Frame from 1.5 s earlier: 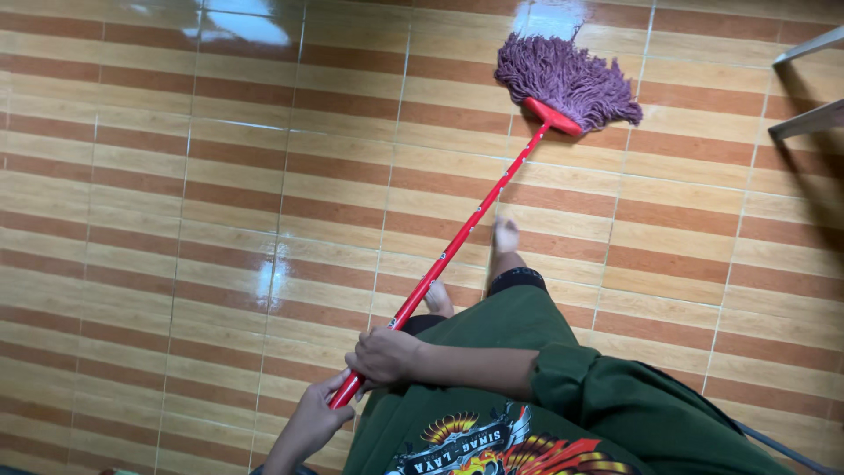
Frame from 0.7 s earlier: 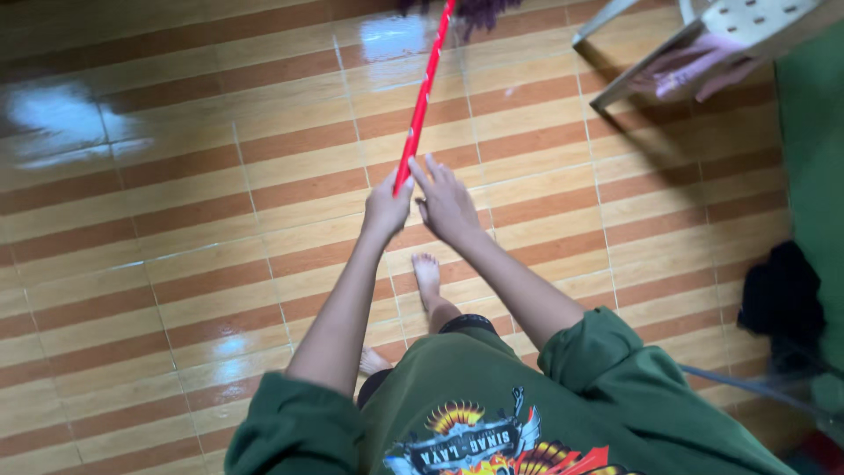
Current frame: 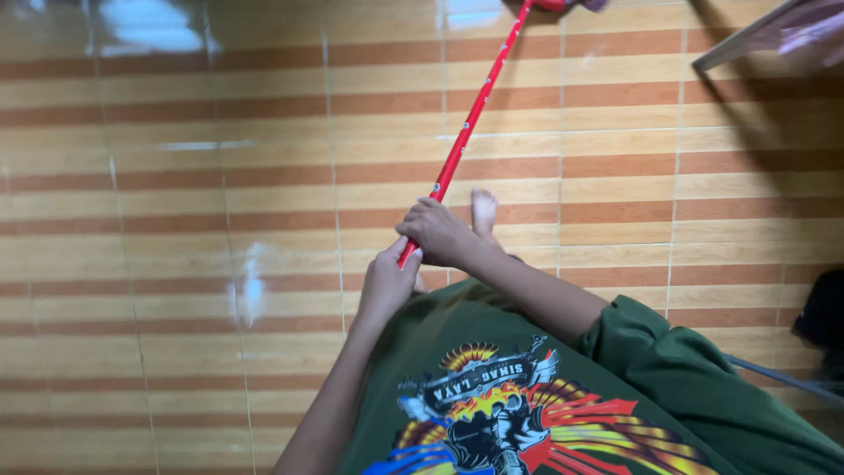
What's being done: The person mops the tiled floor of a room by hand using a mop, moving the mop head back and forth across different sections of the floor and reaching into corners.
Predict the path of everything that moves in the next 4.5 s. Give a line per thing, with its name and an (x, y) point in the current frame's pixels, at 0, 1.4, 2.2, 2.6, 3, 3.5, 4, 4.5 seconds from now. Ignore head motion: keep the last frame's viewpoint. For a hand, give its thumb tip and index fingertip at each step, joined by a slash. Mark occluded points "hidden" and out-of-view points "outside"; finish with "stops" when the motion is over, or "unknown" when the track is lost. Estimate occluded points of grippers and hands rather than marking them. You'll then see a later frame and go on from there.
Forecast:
red-handled mop with purple strings: (485, 92) outside (480, 137) (433, 180) (558, 54) outside (486, 141) (393, 242)
left hand: (417, 251)/(411, 236) (576, 38)/(568, 48) (355, 321)/(358, 316) (294, 346)/(292, 342) (472, 195)/(466, 202) (572, 102)/(561, 100) (349, 291)/(348, 271) (203, 376)/(198, 358)
right hand: (411, 245)/(412, 235) (560, 42)/(566, 40) (357, 324)/(360, 311) (287, 362)/(297, 346) (455, 212)/(457, 197) (547, 118)/(559, 109) (357, 288)/(365, 270) (261, 331)/(267, 327)

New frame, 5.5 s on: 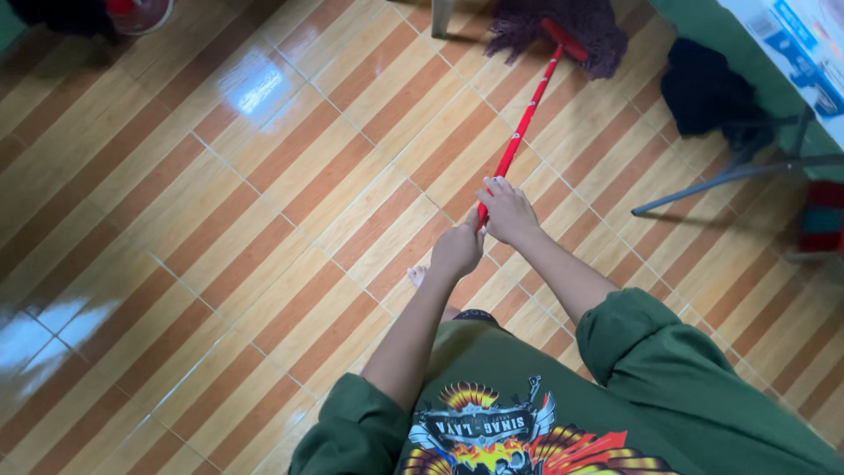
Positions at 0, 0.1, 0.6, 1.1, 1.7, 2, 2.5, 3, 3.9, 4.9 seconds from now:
red-handled mop with purple strings: (534, 103) (527, 110) (375, 298) (327, 355) (578, 151) (623, 131) (485, 255) (390, 369) (641, 209) (474, 413)
left hand: (481, 232)/(473, 207) (472, 246)/(465, 220) outside outside (495, 237)/(488, 233) (543, 226)/(534, 220) (364, 409)/(364, 385) outside (554, 326)/(553, 298) outside
right hand: (488, 216)/(481, 193) (480, 224)/(473, 209) outside/(272, 456) outside (489, 227)/(495, 216) (556, 243)/(554, 205) (372, 389)/(372, 380) outside (551, 288)/(550, 290) (342, 453)/(350, 446)

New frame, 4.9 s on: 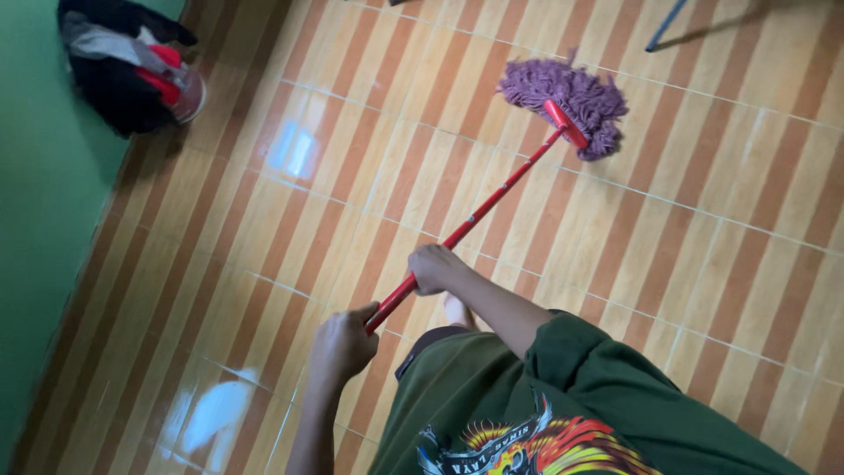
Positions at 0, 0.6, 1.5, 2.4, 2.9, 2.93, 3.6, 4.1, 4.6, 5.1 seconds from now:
red-handled mop with purple strings: (504, 189) (751, 230) outside outside outside outside outside outside outside outside
left hand: (366, 333)/(376, 304) (573, 317)/(585, 292) outside outside outside outside outside outside outside outside
right hand: (417, 286)/(422, 280) (594, 286)/(595, 282) outside outside outside outside outside outside outside outside

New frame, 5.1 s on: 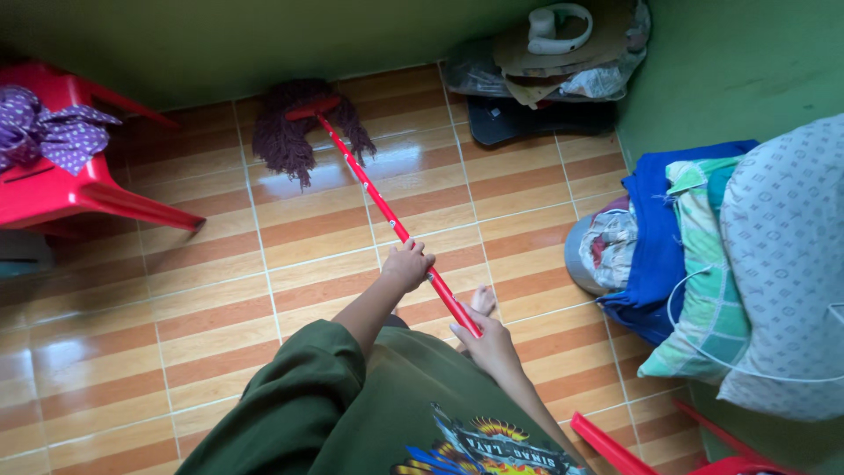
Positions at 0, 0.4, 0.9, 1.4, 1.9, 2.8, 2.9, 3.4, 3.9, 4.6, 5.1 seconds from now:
red-handled mop with purple strings: (367, 185) (436, 218) (487, 238) (364, 167) (266, 142) (564, 163) (566, 158) (375, 113) (196, 128) (369, 135) (494, 132)
left hand: (425, 278)/(429, 264) (537, 313)/(531, 299) (617, 298)/(611, 287) (453, 213)/(457, 207) (360, 199)/(356, 184) (692, 200)/(687, 187) (682, 189)/(681, 179) (476, 126)/(474, 114) (310, 164)/(265, 138) (453, 175)/(426, 136) (546, 156)/(541, 145)
right hand: (454, 327)/(464, 306) (611, 360)/(602, 333) (723, 322)/(719, 313) (520, 220)/(523, 213) (392, 206)/(388, 192) (816, 194)/(809, 180) (804, 180)/(799, 165) (540, 102)/(538, 88) (298, 152)/(300, 140) (543, 133)/(530, 118) (749, 109)/(739, 89)

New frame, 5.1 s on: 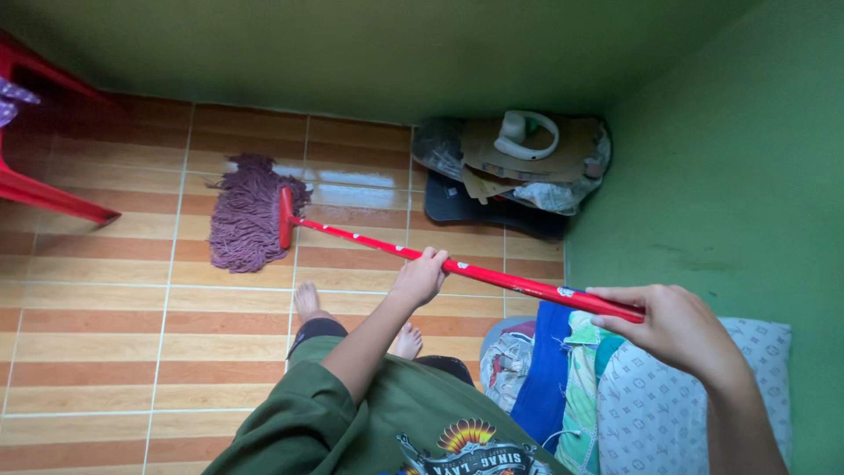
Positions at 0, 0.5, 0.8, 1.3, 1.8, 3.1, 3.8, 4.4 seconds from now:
red-handled mop with purple strings: (382, 245) (284, 230) (234, 220) (309, 242) (245, 194) (253, 193) (371, 212) (137, 141)
left hand: (444, 273)/(443, 260) (350, 272)/(348, 262) (315, 277)/(318, 271) (385, 291)/(378, 281) (333, 224)/(329, 212) (382, 240)/(391, 217) (457, 251)/(463, 237) (277, 206)/(257, 178)
right hand: (590, 322)/(593, 295) (444, 335)/(446, 314) (450, 361)/(446, 332) (486, 338)/(486, 315) (404, 233)/(413, 219) (420, 243)/(429, 235) (587, 261)/(592, 245) (295, 174)/(306, 164)

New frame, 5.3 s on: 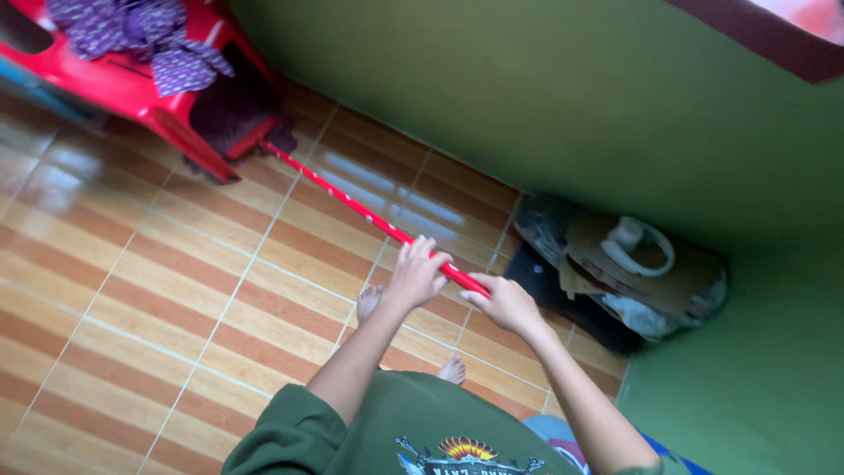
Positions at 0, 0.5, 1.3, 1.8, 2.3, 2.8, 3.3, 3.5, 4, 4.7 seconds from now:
red-handled mop with purple strings: (340, 197) (482, 303) (351, 191) (268, 147) (353, 228) (441, 309) (359, 234) (316, 208) (344, 253) (438, 294)
left hand: (446, 279)/(449, 256) (644, 436)/(647, 415) (442, 289)/(452, 282) (352, 238)/(352, 227) (459, 327)/(460, 321) (545, 395)/(537, 388) (457, 278)/(459, 276) (417, 253)/(419, 251) (449, 333)/(443, 314) (590, 385)/(582, 367)
right hand: (462, 295)/(466, 275) (683, 465)/(683, 440) (464, 310)/(466, 291) (345, 256)/(356, 247) (475, 366)/(479, 337) outside/(618, 437) (520, 331)/(515, 303) (463, 296)/(465, 270) (492, 387)/(489, 351) (680, 440)/(672, 402)

